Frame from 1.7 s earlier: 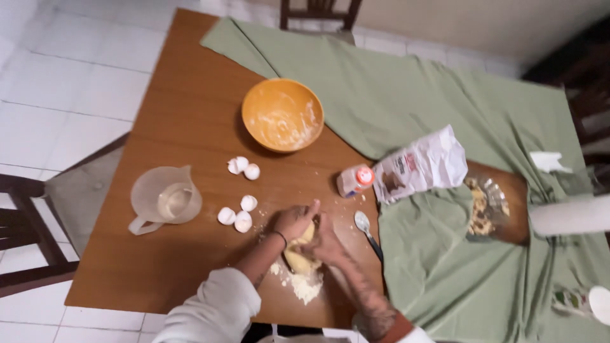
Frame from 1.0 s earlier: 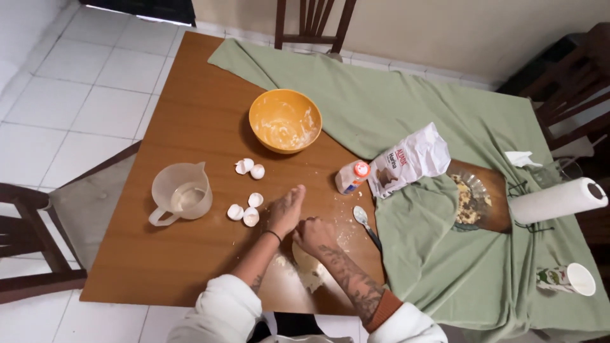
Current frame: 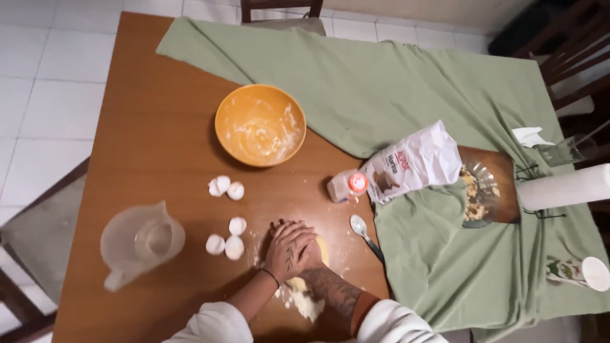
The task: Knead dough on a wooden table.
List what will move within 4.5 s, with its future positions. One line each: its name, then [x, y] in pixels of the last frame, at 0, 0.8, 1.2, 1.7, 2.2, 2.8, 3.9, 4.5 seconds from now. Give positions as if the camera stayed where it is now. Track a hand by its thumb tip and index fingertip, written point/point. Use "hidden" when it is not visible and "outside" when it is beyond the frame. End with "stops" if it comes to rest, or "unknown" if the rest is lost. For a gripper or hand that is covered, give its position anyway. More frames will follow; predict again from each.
yellow dough: [307, 252] [305, 268] [317, 284] [315, 263] [310, 251] [315, 259] [312, 247] [308, 240]
left hand: [307, 251]/[313, 237] [288, 226]/[280, 212] [307, 258]/[313, 254] [326, 273]/[311, 244] [291, 218]/[284, 206] [293, 244]/[300, 242] [296, 240]/[280, 222] [275, 255]/[269, 250]
right hand: [306, 244]/[315, 231] [278, 266]/[281, 248] [295, 288]/[299, 269] [295, 280]/[292, 258] [277, 249]/[275, 225] [291, 267]/[296, 255] [282, 254]/[275, 239] [272, 245]/[280, 229]

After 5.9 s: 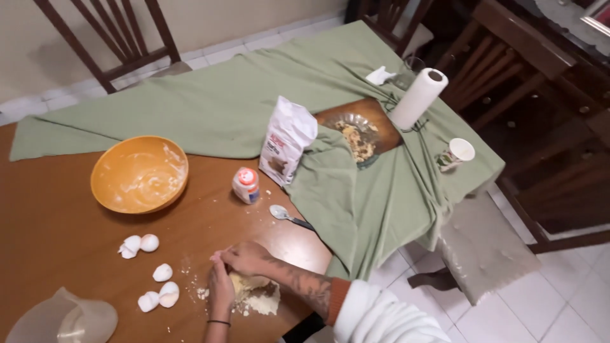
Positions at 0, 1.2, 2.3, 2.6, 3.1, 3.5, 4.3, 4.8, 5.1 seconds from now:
yellow dough: [244, 279] [236, 265] [240, 284] [235, 271] [225, 247] [228, 243] [234, 266] [229, 249] [227, 259]
left hand: [214, 256]/[231, 250] [225, 239]/[216, 225] [229, 280]/[235, 270] [231, 268]/[232, 260] [199, 229]/[196, 223] [198, 217]/[181, 211] [258, 249]/[252, 240] [255, 216]/[242, 204] [257, 238]/[253, 219]
right hand: [220, 256]/[225, 262] [214, 258]/[206, 235] [241, 280]/[241, 275] [238, 273]/[232, 261] [209, 226]/[206, 208] [206, 220]/[210, 203] [270, 234]/[265, 232] [264, 224]/[268, 228] [264, 255]/[261, 264]

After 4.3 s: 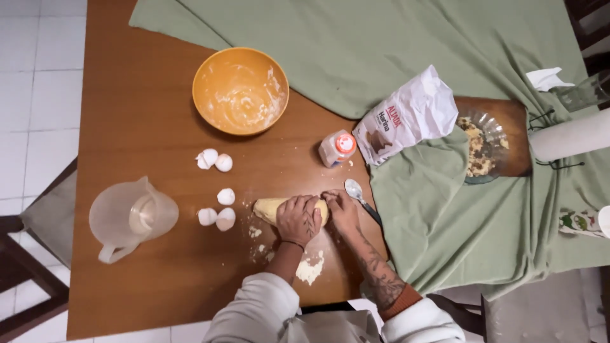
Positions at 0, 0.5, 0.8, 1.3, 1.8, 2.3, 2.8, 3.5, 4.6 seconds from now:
yellow dough: [289, 212] [289, 193] [285, 201] [282, 210] [286, 220] [294, 222] [294, 212] [291, 190] [300, 193]
left hand: [319, 209]/[316, 197] [327, 175]/[319, 158] [321, 198]/[324, 178] [279, 163]/[272, 168] [241, 171]/[265, 169] [298, 225]/[295, 209] [284, 174]/[287, 165] [261, 158]/[265, 155] [298, 177]/[291, 157]
right hand: [331, 198]/[327, 193] [328, 184]/[329, 189] [316, 213]/[310, 218] [301, 217]/[303, 203] [265, 180]/[275, 174] [276, 222]/[271, 205] [277, 196]/[281, 189] [277, 172]/[281, 166] [294, 170]/[280, 162]

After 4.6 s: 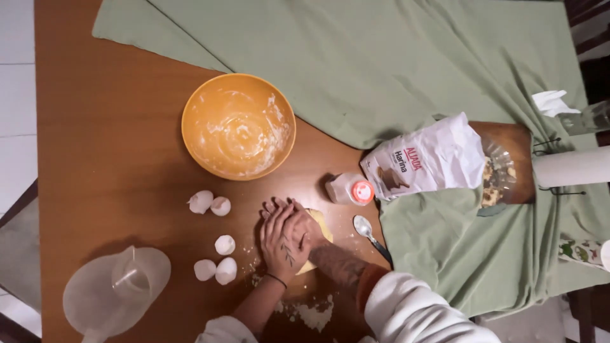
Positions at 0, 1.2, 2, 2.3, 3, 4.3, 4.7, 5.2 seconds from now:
yellow dough: [307, 240] [309, 252] [293, 229] [294, 251] [292, 275] [280, 227] [290, 237] [292, 251]
left hand: [307, 230]/[299, 208] [311, 253]/[302, 236] [294, 198]/[289, 192] [282, 213]/[277, 209] [315, 235]/[303, 234] [299, 187]/[296, 170] [316, 202]/[307, 207] [321, 255]/[309, 246]
right hand: [296, 205]/[279, 198] [338, 235]/[334, 226] [301, 225]/[307, 208] [299, 246]/[310, 222] [299, 256]/[300, 240] [307, 217]/[312, 195] [312, 235]/[322, 211] [318, 246]/[323, 232]

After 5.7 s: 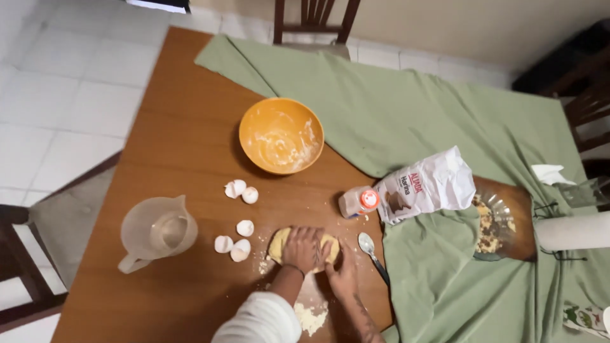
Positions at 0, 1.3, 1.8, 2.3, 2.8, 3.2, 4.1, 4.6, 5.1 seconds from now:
yellow dough: [303, 249] [302, 267] [299, 274] [293, 269] [299, 262] [298, 240] [299, 277] [301, 251] [300, 244]
left hand: [330, 245]/[322, 230] [317, 206]/[319, 226] [318, 268]/[309, 254] [297, 267]/[297, 254] [306, 235]/[303, 217] [302, 200]/[293, 186] [301, 274]/[302, 258] [304, 218]/[304, 207] [304, 207]/[298, 197]
right hand: [328, 263]/[339, 239] [311, 262]/[313, 238] [321, 276]/[325, 248] [304, 258]/[303, 249] [312, 224]/[317, 211] [304, 205]/[309, 188] [305, 273]/[303, 262] [307, 218]/[312, 209] [307, 212]/[313, 203]

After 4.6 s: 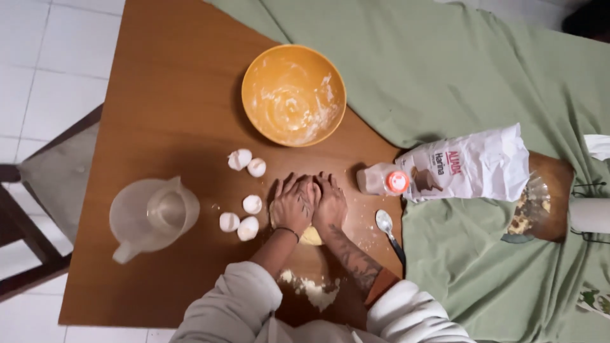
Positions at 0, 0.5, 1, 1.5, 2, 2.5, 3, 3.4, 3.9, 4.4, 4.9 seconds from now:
yellow dough: [305, 219] [304, 210] [301, 243] [306, 225] [301, 200] [306, 230] [309, 215] [315, 204] [312, 212] [310, 228] [303, 254]
left hand: [310, 185]/[310, 172] [311, 173]/[304, 160] [303, 240]/[305, 233] [309, 213]/[312, 199] [312, 160]/[303, 150] [310, 213]/[307, 219] [317, 213]/[317, 198] [325, 181]/[323, 177] [308, 163]/[310, 159] [309, 175]/[315, 186] [285, 201]/[281, 193]
right hand: [314, 184]/[319, 174] [313, 175]/[321, 164] [310, 244]/[307, 233] [315, 214]/[315, 202] [316, 166]/[324, 153] [317, 216]/[316, 216] [320, 212]/[320, 200] [324, 182]/[328, 180] [305, 224]/[333, 200] [320, 208]/[331, 195] [302, 224]/[305, 224]

